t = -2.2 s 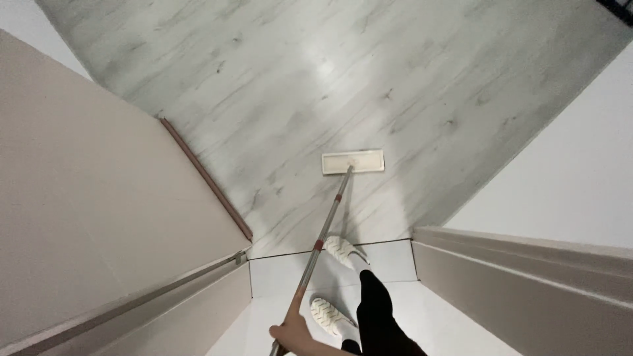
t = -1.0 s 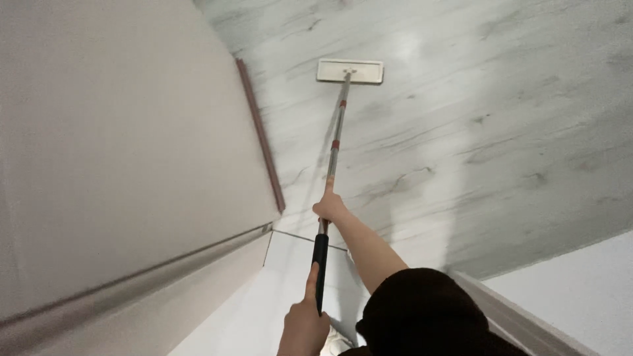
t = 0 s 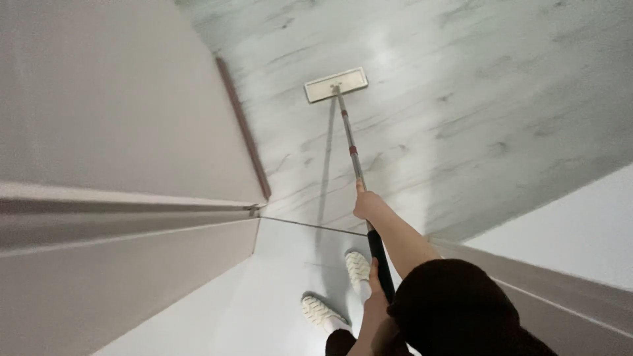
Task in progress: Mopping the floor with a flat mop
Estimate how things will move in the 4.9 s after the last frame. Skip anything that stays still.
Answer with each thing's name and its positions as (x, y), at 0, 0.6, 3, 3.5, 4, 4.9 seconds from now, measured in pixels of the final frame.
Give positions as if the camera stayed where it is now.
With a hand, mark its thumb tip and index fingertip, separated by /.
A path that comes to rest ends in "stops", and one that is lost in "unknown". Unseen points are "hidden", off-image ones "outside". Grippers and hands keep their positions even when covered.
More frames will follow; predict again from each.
flat mop with long metal handle: (353, 151) (446, 215) (393, 225) (397, 215) (428, 239) (406, 314)
left hand: (402, 319)/(374, 276) (380, 344)/(392, 296) unknown
right hand: (360, 212)/(360, 185) (404, 257)/(425, 241) (377, 304)/(387, 266) (381, 288)/(389, 260) (409, 308)/(423, 268) outside/(395, 321)

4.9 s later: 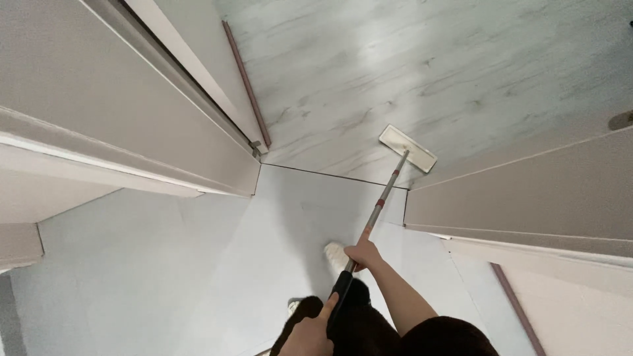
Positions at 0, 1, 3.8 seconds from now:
flat mop with long metal handle: (380, 204) (351, 181) (368, 216)
right hand: (348, 251)/(371, 227) (313, 228)/(340, 205) (336, 266)/(361, 240)

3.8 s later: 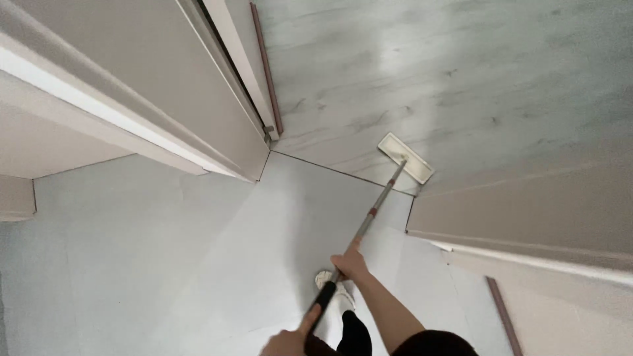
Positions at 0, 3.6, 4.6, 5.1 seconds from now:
flat mop with long metal handle: (373, 213) (329, 238) (281, 301) outside
right hand: (334, 261)/(361, 238) (310, 296)/(328, 268) outside/(283, 330) outside

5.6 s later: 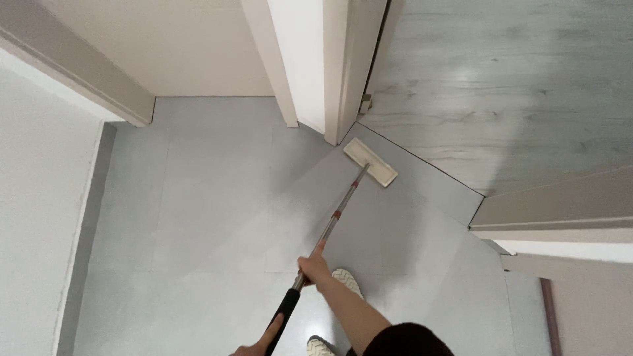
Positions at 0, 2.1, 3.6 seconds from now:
flat mop with long metal handle: (336, 216) (277, 248) (303, 295)
right hand: (305, 265)/(328, 241) (274, 314)/(285, 275) outside/(310, 336)

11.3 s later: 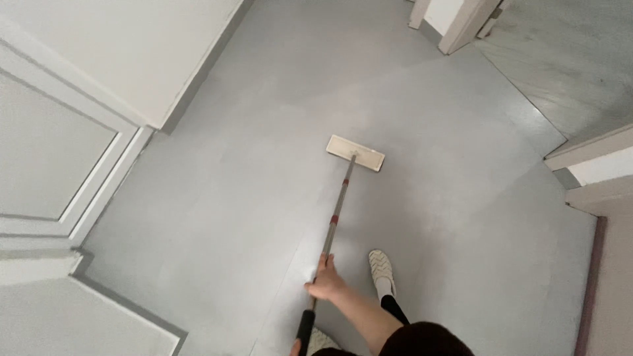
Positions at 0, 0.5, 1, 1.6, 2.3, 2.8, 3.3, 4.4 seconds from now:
flat mop with long metal handle: (334, 220) (294, 260) (310, 191) (304, 151) (284, 218) (251, 324) (255, 268) (210, 331)
right hand: (305, 284)/(325, 253) (251, 336)/(281, 300) (282, 241)/(305, 218) (293, 208)/(315, 185) (277, 286)/(292, 249) outside outside/(262, 315) outside

